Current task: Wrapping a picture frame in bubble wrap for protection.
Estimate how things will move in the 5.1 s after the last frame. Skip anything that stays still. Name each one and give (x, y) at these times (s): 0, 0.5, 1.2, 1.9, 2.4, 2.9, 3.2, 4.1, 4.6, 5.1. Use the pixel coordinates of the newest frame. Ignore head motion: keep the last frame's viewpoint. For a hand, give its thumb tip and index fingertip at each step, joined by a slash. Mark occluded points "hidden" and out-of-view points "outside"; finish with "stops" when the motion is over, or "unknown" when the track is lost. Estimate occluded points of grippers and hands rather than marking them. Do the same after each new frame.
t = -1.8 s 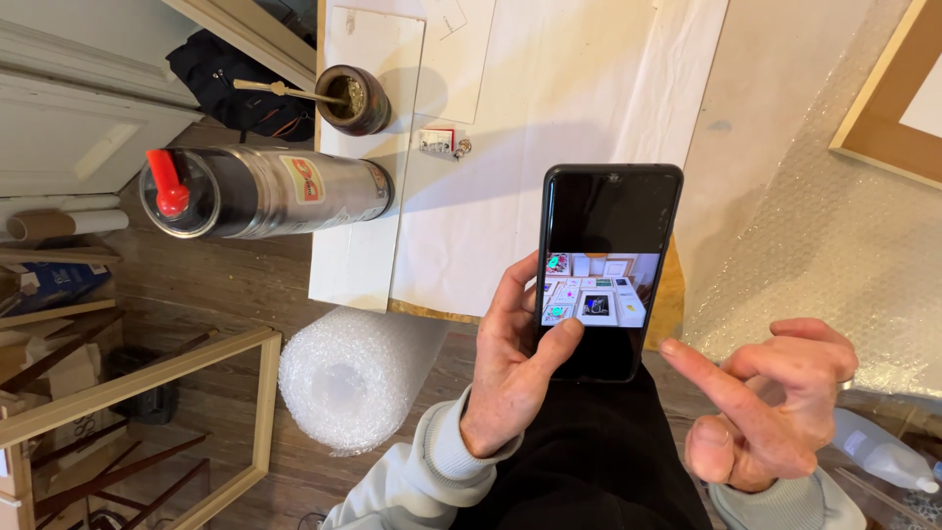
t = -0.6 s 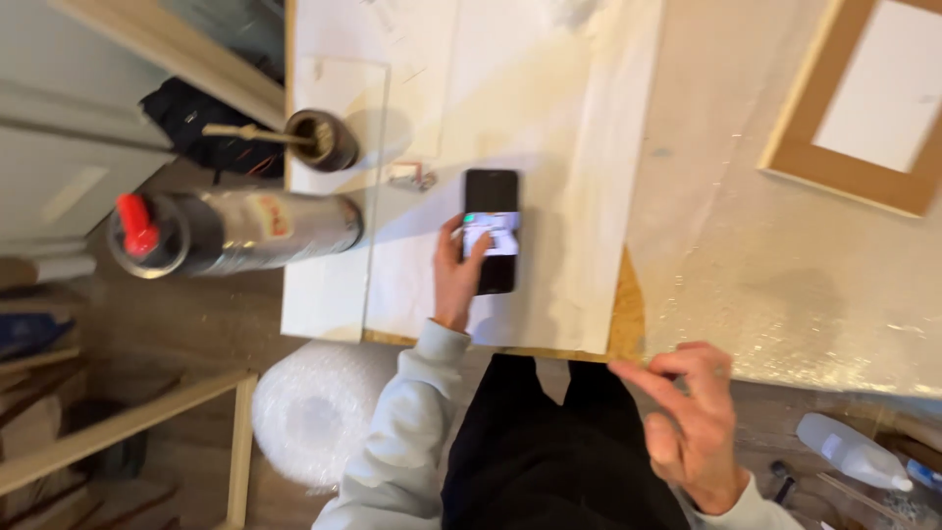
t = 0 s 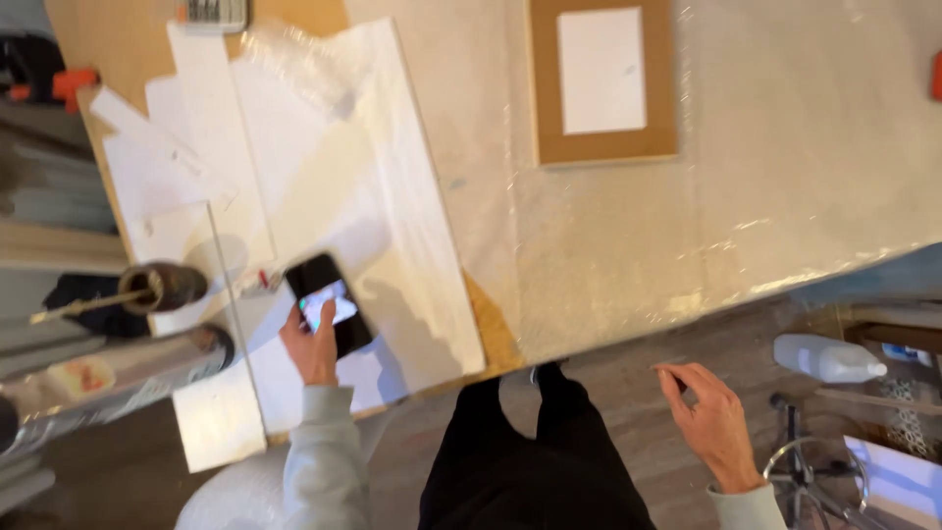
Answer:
black smartphone: (328, 305) (324, 320) (337, 330) stops
wooden frame with yellow fish picture: (602, 71) (602, 71) (602, 71) (596, 97) (606, 98) (617, 102) (596, 90) (414, 187) (421, 168) (410, 177)
left hand: (329, 308)/(299, 309) (358, 312)/(305, 315) (560, 220)/(520, 193) (554, 121)/(516, 100) (534, 118)/(529, 93) (569, 122)/(535, 103) (547, 122)/(500, 109) (337, 257)/(341, 232) (386, 214)/(357, 210) (387, 218)/(348, 217)
right hand: (667, 379)/(663, 369) (793, 267)/(790, 258) (672, 132)/(673, 111) (652, 115)/(664, 97) outside (666, 132)/(676, 104) (660, 135)/(660, 93) (504, 170)/(487, 149) (495, 170)/(487, 153) (485, 180)/(481, 161)

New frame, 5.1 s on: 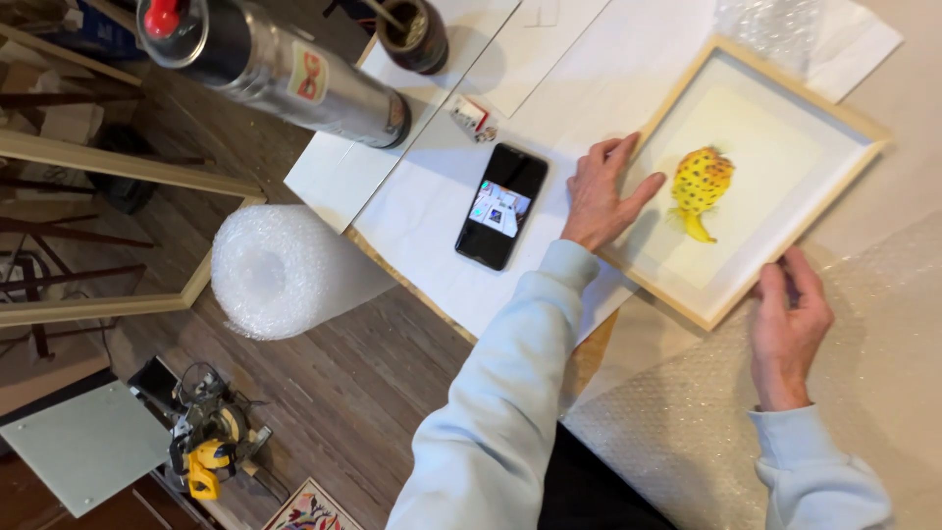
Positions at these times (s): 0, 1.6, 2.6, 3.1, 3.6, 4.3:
wooden frame with yellow fish picture: (732, 183) (758, 202) stops
left hand: (666, 183)/(641, 136) outside outside outside (919, 331)/(921, 264) (865, 314)/(881, 260)
right hand: (771, 268)/(787, 249) outside unknown

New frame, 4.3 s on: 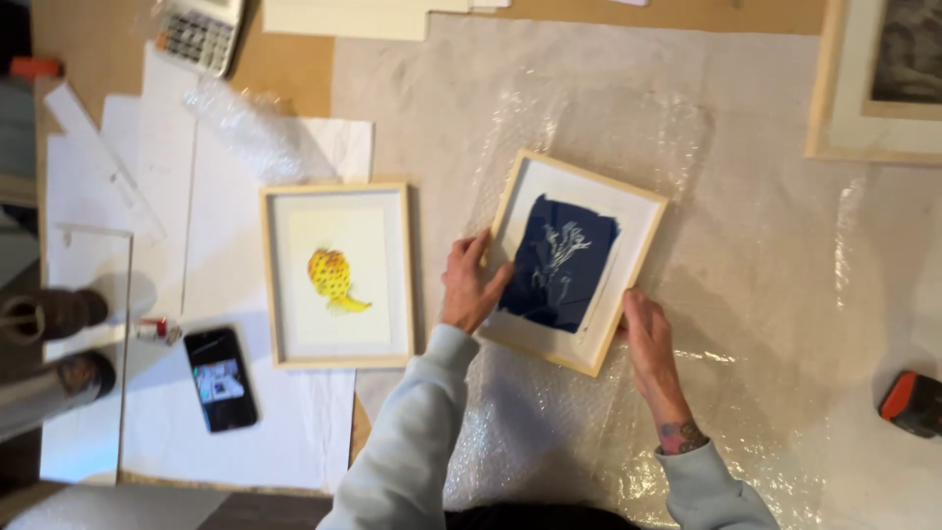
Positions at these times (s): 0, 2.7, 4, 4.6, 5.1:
wooden frame with dark blue botanical print: (564, 262) (565, 287) hidden hidden hidden
picture frame with brown back and white label: hidden (792, 425) (590, 292) (582, 261) (577, 260)
left hand: (511, 269)/(488, 231) (737, 336)/(761, 297) (547, 299)/(499, 257) (546, 277)/(498, 237) (543, 279)/(495, 237)
right hand: (635, 296)/(630, 290) outside (650, 316)/(664, 286) (632, 283)/(642, 258) (623, 282)/(638, 257)

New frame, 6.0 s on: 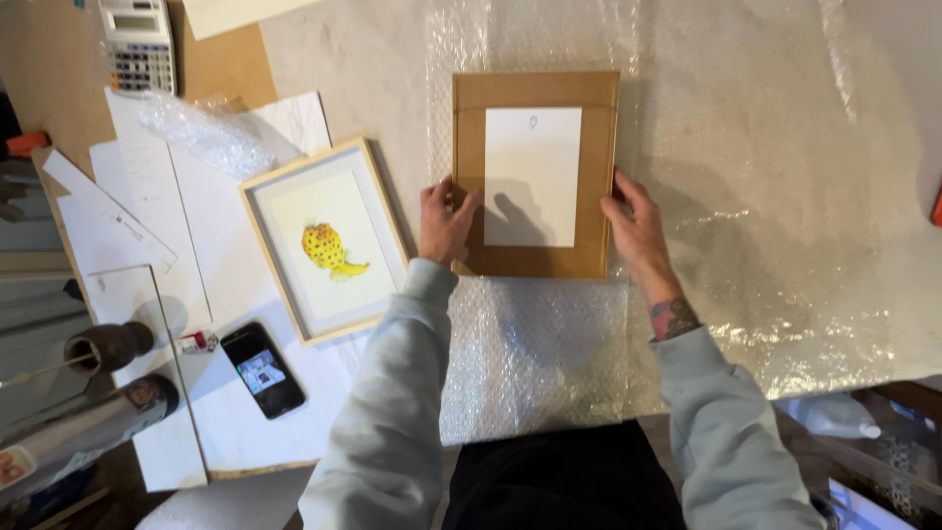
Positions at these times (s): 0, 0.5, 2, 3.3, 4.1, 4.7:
picture frame with brown back and white label: (533, 175) (531, 172) (538, 220) (543, 256) (545, 267) (545, 267)
clear bubble wrap sheet: (536, 221) (536, 221) (536, 221) (536, 221) (560, 215) (527, 310)
left hand: (479, 195)/(448, 176) (475, 194)/(452, 173) (486, 251)/(452, 216) (495, 288)/(460, 252) (490, 410)/(471, 378) (466, 378)/(446, 346)
right hand: (603, 198)/(614, 169) (590, 202)/(604, 163) (587, 255)/(613, 209) (588, 292)/(616, 248) (593, 3)/outside (579, 318)/(559, 308)

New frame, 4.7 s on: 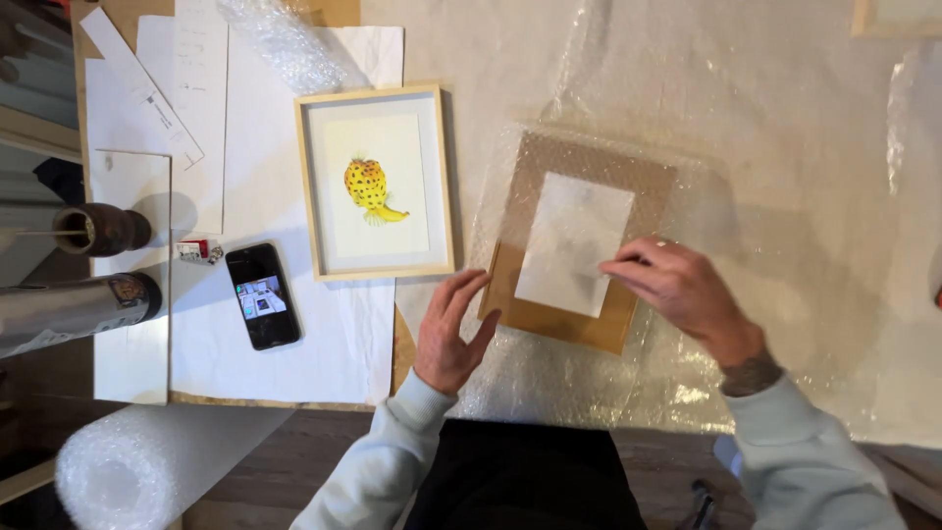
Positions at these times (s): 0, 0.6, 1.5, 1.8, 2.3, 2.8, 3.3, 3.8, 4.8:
picture frame with brown back and white label: (577, 243) (577, 243) (567, 231) (563, 224) (558, 265) (549, 305) (555, 302) stops
clear bubble wrap sheet: (577, 258) (575, 267) (566, 252) (561, 242) (561, 261) (562, 277) (573, 277) (566, 322) (557, 310)
left hand: (497, 315)/(489, 275) (463, 430)/(458, 414) (477, 229)/(478, 219) (484, 227)/(482, 215) (468, 275)/(469, 250) (462, 326)/(465, 292) (462, 312)/(459, 297) (458, 376)/(449, 353) (462, 396)/(455, 374)
right hand: (622, 280)/(605, 266) (599, 318)/(589, 305) (608, 308)/(628, 279) (593, 284)/(616, 267) (581, 332)/(627, 305) (576, 366)/(622, 336) (654, 351)/(649, 346) (631, 448)/(621, 436) (602, 430)/(606, 413)

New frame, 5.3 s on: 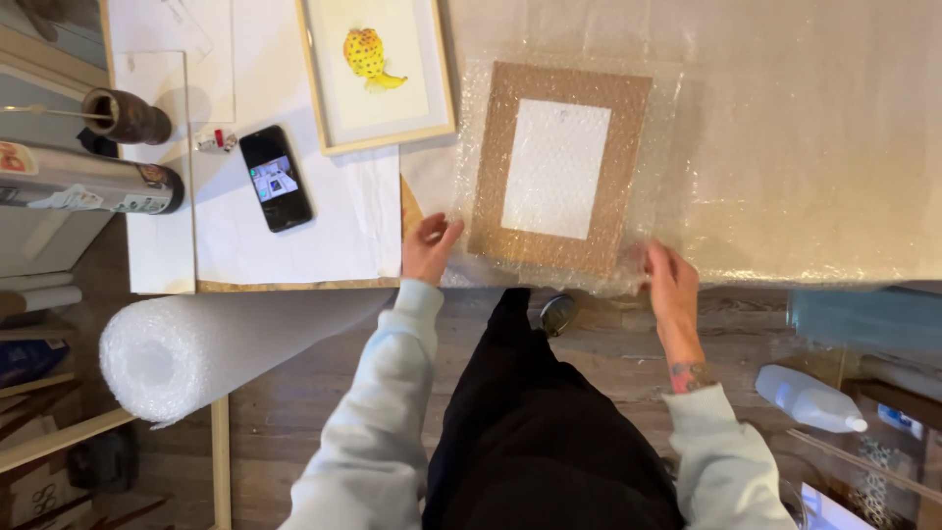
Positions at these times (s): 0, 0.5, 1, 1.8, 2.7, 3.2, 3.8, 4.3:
picture frame with brown back and white label: (558, 168) (557, 163) (557, 164) (558, 135) (596, 25) (588, 38) stops
clear bubble wrap sheet: (561, 172) (562, 166) (562, 169) (563, 144) (593, 72) (586, 81) (584, 73) (586, 68)
left hand: (457, 222)/(444, 212) (478, 200)/(461, 200) (490, 211)/(450, 180) (481, 169)/(465, 156) (509, 71)/(489, 51) (496, 90)/(494, 83) (502, 96)/(502, 69) (496, 106)/(494, 77)
right hand: (650, 242)/(640, 244) (615, 223)/(634, 220) (612, 211)/(656, 186) (623, 183)/(633, 177) (668, 81)/(684, 80) (704, 86)/(687, 81) (637, 73)/(666, 67) (631, 86)/(667, 80)

